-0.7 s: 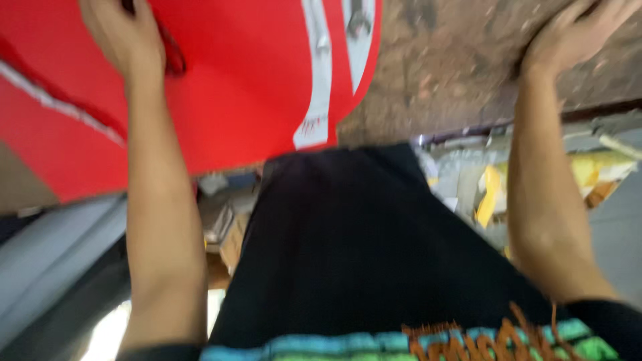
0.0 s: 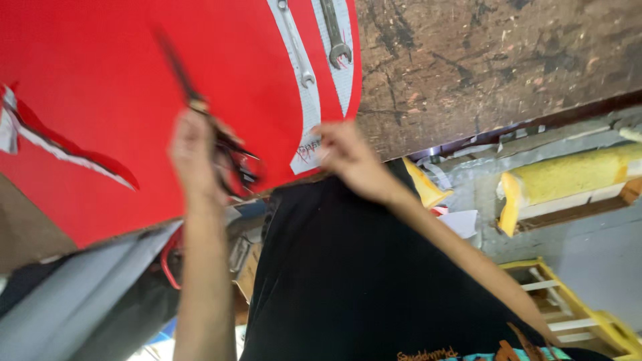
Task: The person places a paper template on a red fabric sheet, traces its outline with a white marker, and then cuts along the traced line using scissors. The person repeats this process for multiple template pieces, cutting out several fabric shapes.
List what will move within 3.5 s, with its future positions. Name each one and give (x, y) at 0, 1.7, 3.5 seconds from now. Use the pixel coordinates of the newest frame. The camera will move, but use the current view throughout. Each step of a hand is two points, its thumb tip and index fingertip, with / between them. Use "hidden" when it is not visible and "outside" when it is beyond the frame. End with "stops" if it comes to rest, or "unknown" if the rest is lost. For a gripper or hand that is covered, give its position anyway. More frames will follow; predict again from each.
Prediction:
black scissors: (204, 112) (360, 189) (350, 204)
right hand: (326, 152)/(319, 139) (364, 233)/(360, 211) (358, 247)/(350, 231)

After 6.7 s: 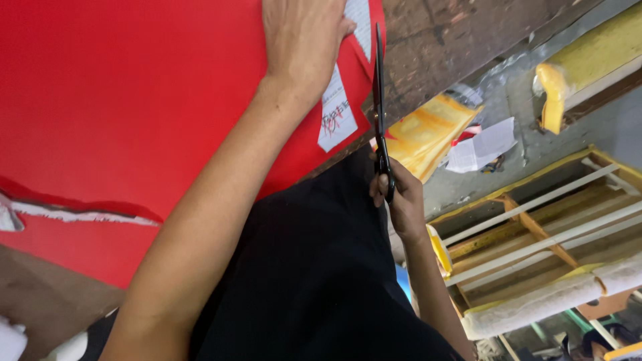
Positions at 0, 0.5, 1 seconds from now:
black scissors: (380, 120) (387, 101) (392, 86)
right hand: (380, 174)/(374, 156) (390, 158)/(381, 140) (397, 145)/(387, 128)

